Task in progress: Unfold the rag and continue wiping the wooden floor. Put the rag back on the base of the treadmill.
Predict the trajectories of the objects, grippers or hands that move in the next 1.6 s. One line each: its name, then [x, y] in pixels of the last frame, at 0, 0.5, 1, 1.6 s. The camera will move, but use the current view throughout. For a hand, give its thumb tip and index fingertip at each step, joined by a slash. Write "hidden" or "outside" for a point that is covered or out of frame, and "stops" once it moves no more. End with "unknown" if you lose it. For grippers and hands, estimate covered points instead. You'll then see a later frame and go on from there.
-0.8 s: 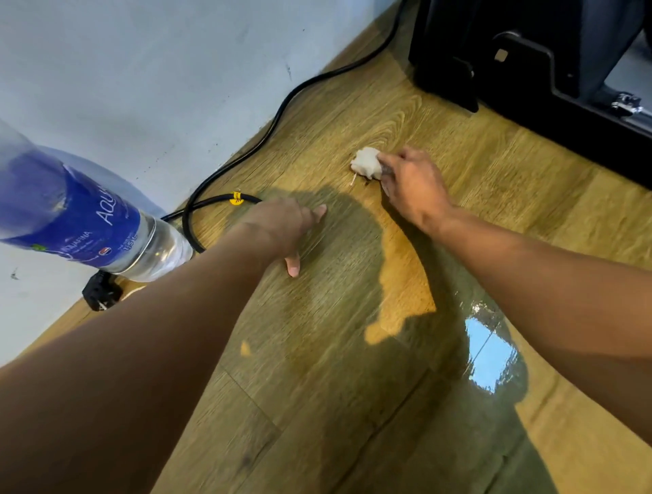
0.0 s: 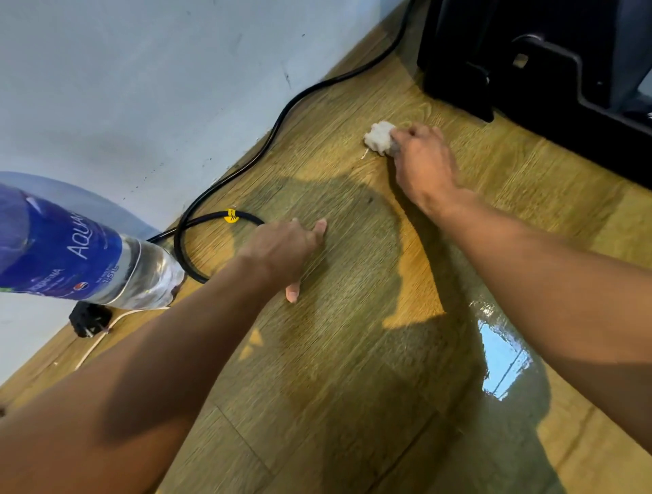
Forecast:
small white rag: [381, 138] [335, 264] [436, 290] outside
left hand: [290, 289]/[322, 213] [288, 269]/[316, 215] [419, 304]/[415, 255] outside
right hand: [400, 158]/[392, 142] [366, 275]/[346, 255] [467, 308]/[449, 279] outside

